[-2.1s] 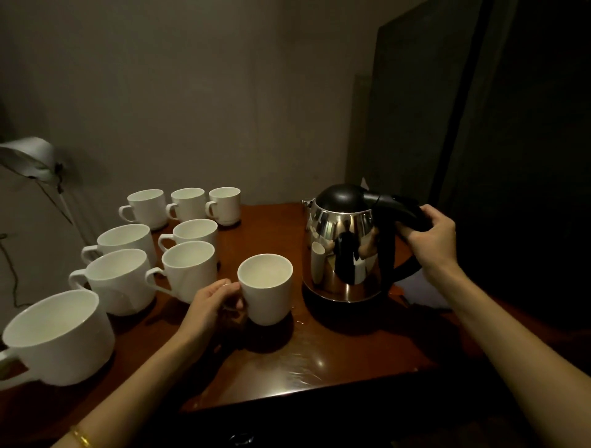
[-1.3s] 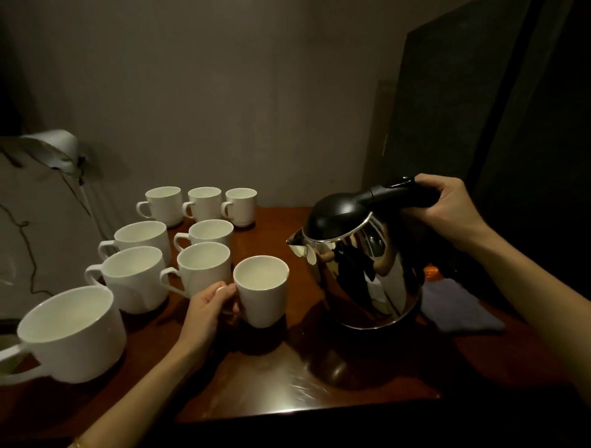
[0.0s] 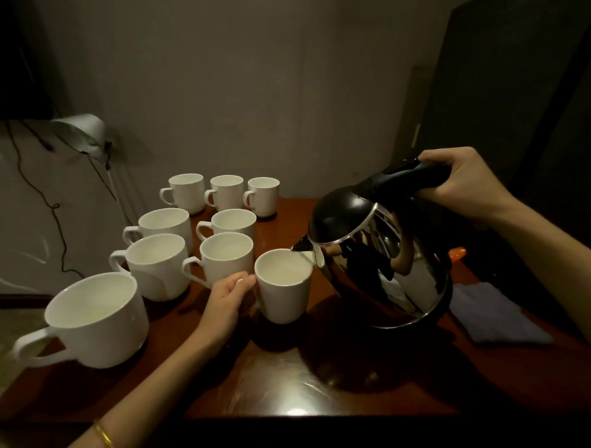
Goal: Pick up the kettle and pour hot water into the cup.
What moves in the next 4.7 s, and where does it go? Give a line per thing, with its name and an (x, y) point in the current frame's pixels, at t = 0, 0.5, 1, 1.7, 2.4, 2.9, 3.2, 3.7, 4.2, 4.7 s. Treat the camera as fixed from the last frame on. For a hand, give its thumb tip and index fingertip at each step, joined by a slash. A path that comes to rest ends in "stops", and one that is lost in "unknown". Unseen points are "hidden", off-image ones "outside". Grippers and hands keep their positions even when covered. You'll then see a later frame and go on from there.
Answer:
white ceramic mug: (284, 285) (279, 288) (274, 288) stops
left hand: (254, 274)/(252, 297) (248, 276)/(247, 300) (245, 273)/(246, 301) (242, 273)/(246, 295) (239, 277)/(245, 298) stops
right hand: (403, 189)/(403, 177) (399, 190)/(398, 176) (393, 189)/(392, 177) (390, 187)/(390, 179) stops

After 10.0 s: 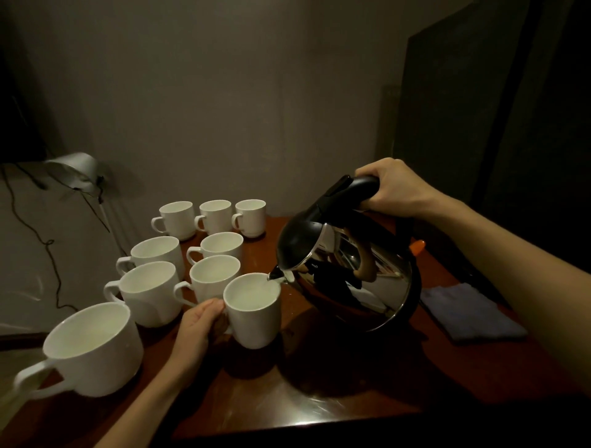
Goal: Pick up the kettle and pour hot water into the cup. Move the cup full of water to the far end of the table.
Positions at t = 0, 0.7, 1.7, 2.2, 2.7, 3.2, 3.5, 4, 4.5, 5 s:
steel electric kettle with black handle: (347, 270) (338, 273) (324, 283) stops
white ceramic mug: (253, 310) (249, 306) (226, 194) (282, 175) (285, 208) (291, 218) stops
left hand: (221, 299)/(239, 306) (215, 298)/(218, 323) (180, 177)/(187, 191) (253, 161)/(254, 171) (267, 210)/(271, 210) (277, 222)/(280, 229) (280, 219)/(283, 226) (269, 203)/(269, 207) (270, 183)/(274, 181) (150, 277)/(162, 267)
right hand: (351, 203)/(347, 197) (373, 220)/(376, 214) (363, 219)/(364, 188) (282, 180)/(289, 158) (286, 218)/(287, 195) (292, 226)/(293, 206) (291, 224)/(295, 207) (298, 206)/(308, 188) (292, 172)/(288, 166) (165, 285)/(163, 259)

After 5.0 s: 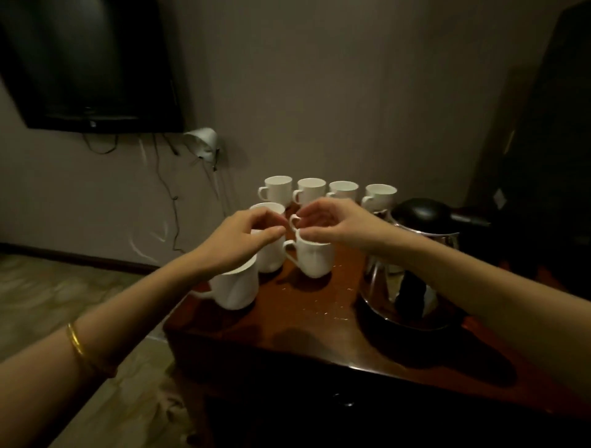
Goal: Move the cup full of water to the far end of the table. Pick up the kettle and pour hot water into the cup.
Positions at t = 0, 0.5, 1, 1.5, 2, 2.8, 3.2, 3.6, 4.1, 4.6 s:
steel electric kettle with black handle: (414, 268) (414, 268) (414, 268) (414, 268) (414, 268) (410, 265) (427, 267) (434, 266) stops
white ceramic mug: (234, 283) (235, 276) (290, 285) (318, 284) (322, 281) stops
left hand: (286, 226)/(293, 221) (218, 284)/(207, 261) (262, 277)/(272, 270) (288, 266)/(291, 280) (294, 263)/(300, 276) (302, 259)/(308, 273) (300, 261)/(305, 274) (301, 260)/(305, 276) (301, 261)/(304, 275) (301, 262)/(302, 279)
right hand: (297, 233)/(293, 215) (236, 291)/(252, 254) (281, 299)/(303, 269) (316, 295)/(340, 254) (459, 221)/(485, 172) (484, 241)/(489, 237) (484, 213)/(492, 207) (470, 198)/(479, 193) (462, 199)/(472, 190) (453, 195)/(464, 186)

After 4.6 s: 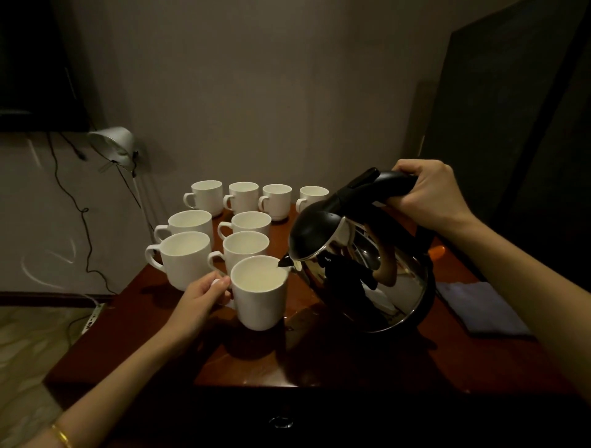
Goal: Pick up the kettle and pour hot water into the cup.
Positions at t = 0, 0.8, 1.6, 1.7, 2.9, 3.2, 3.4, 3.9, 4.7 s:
right hand: (373, 194)/(381, 185) (372, 191)/(374, 181) (371, 194)/(372, 184) (370, 193)/(372, 183) (368, 193)/(372, 187) (366, 190)/(368, 182) (365, 190)/(368, 183) (365, 189)/(368, 183) (362, 187)/(364, 182)

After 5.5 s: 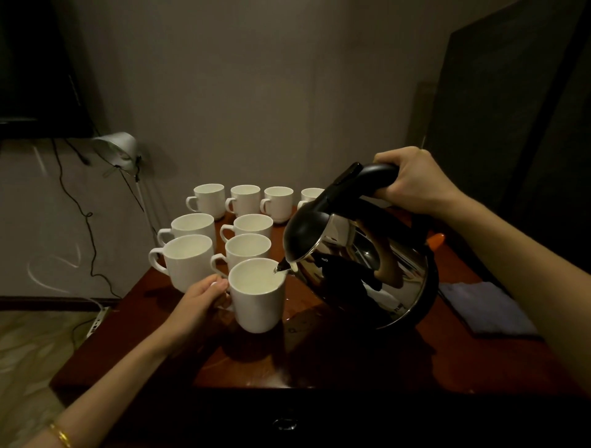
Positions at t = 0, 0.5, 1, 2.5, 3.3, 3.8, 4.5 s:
white ceramic mug: (258, 295) (257, 295) (258, 295) (258, 295) (258, 295) (258, 295) (283, 284)
left hand: (231, 278)/(232, 294) (230, 278)/(227, 297) (230, 278)/(231, 296) (230, 279)/(227, 295) (230, 279)/(231, 296) (231, 280)/(226, 298) (248, 270)/(262, 275)
right hand: (362, 188)/(363, 181) (361, 188)/(362, 182) (362, 188)/(361, 182) (362, 183)/(358, 176) (367, 191)/(368, 183) (395, 201)/(401, 196) (420, 248)/(427, 248)

